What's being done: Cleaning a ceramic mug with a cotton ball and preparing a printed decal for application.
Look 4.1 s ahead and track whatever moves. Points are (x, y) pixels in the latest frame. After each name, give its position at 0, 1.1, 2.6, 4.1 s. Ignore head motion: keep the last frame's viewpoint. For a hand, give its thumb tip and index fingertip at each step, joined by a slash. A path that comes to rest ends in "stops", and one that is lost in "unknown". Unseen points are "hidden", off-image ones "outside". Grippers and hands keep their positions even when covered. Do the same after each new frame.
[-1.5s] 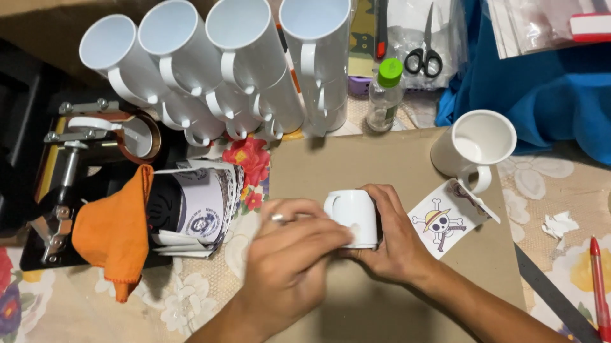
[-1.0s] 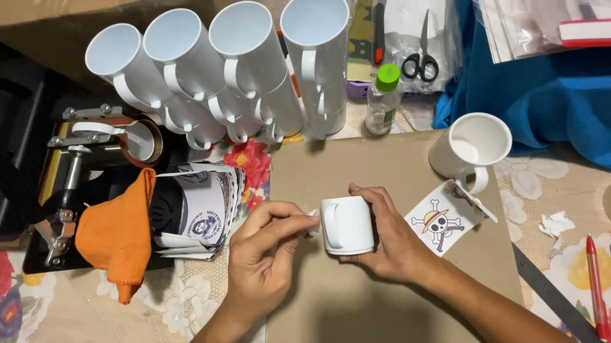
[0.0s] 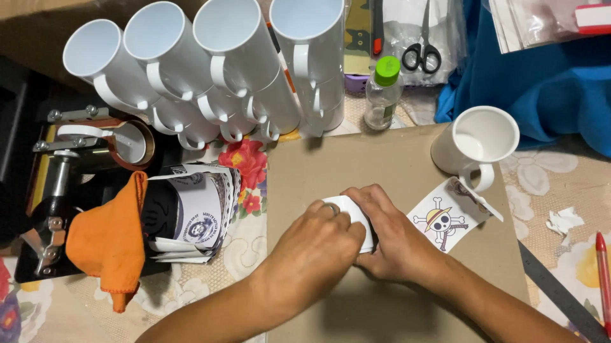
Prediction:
left hand: (338, 243)/(345, 244) (300, 284)/(315, 285) (341, 247)/(336, 252) (340, 228)/(343, 233)
right hand: (347, 253)/(343, 194) (341, 263)/(343, 195) stops

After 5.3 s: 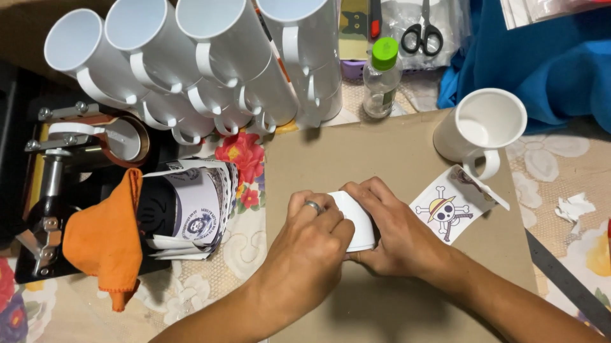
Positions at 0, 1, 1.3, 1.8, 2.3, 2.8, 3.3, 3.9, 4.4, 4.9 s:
white cotton ball: hidden (338, 308) (330, 283) (362, 260) hidden hidden hidden (345, 331) (317, 281) (311, 248)
left hand: (329, 238)/(339, 238) (329, 318)/(339, 322) (321, 283)/(325, 290) (350, 269)/(358, 265) (335, 224)/(348, 210) (331, 238)/(345, 223) (332, 228)/(347, 215) (349, 326)/(310, 330) (317, 285)/(288, 284) (311, 256)/(290, 254)

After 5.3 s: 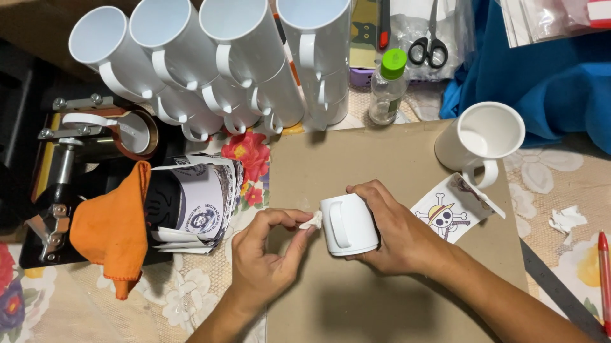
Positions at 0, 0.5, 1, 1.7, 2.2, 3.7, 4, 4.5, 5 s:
small white ceramic mug: (349, 225) (351, 221) (352, 221) (345, 217) stops
white cotton ball: (313, 221) (352, 219) (383, 164) (379, 168) hidden (354, 237) (352, 233) (352, 238) (353, 239)
left hand: (312, 232)/(294, 227) (352, 223)/(346, 211) (363, 264)/(336, 189) (359, 252)/(333, 188) (358, 253)/(330, 183) (359, 253)/(336, 185) stops
right hand: (345, 256)/(349, 191) (342, 259)/(348, 188) (368, 258)/(369, 194) (379, 168)/(380, 163) (355, 233)/(354, 226) (361, 245)/(361, 238) (356, 243)/(359, 237) (356, 245)/(361, 241) (356, 248)/(359, 240)

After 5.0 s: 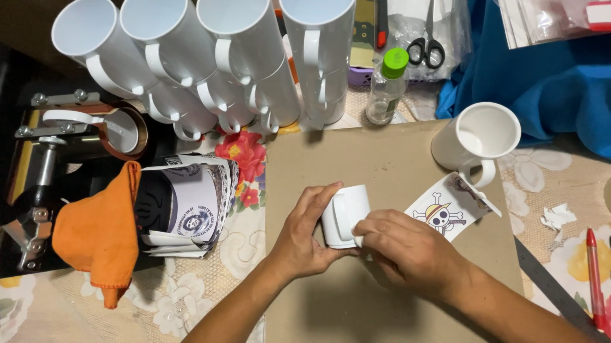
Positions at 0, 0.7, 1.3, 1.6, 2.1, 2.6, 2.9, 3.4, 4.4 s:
white cotton ball: (359, 240) (368, 248) (376, 255) (394, 200) (360, 212) (351, 203) (355, 227) (357, 234) hidden
right hand: (360, 249)/(364, 241) (357, 234)/(359, 226) (389, 258)/(387, 258) (404, 212)/(402, 206) (371, 224)/(367, 216) (360, 226)/(352, 207) (362, 245)/(361, 233) (366, 249)/(371, 245) (355, 232)/(363, 230)

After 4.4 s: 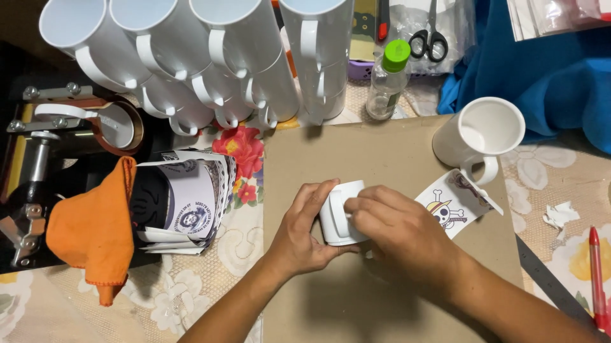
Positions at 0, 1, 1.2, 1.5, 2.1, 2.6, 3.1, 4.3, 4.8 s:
white cotton ball: hidden (369, 255) (374, 215) (352, 214) (350, 209) (349, 205) (349, 198) hidden hidden
right hand: (352, 230)/(360, 228) (385, 263)/(389, 268) (391, 219)/(392, 220) (357, 233)/(359, 217) (360, 234)/(357, 225) (356, 222)/(353, 206) (361, 204)/(358, 209) (356, 231)/(356, 221) (351, 209)/(350, 211)

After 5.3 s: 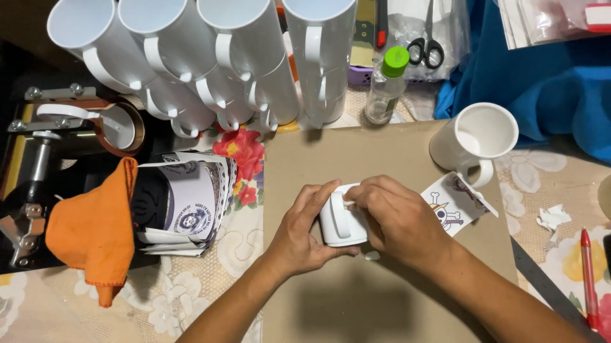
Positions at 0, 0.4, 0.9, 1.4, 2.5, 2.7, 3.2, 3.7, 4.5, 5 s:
white cotton ball: (347, 201) (398, 248) (363, 217) (347, 212) (381, 219) (362, 199) (355, 204) (350, 197) (354, 226) (351, 229)
right hand: (356, 209)/(359, 206) (407, 255)/(423, 250) (369, 223)/(367, 210) (348, 221)/(351, 213) (395, 228)/(392, 223) (379, 213)/(368, 207) (365, 214)/(364, 206) (366, 204)/(357, 198) (366, 233)/(355, 227) (365, 238)/(350, 242)

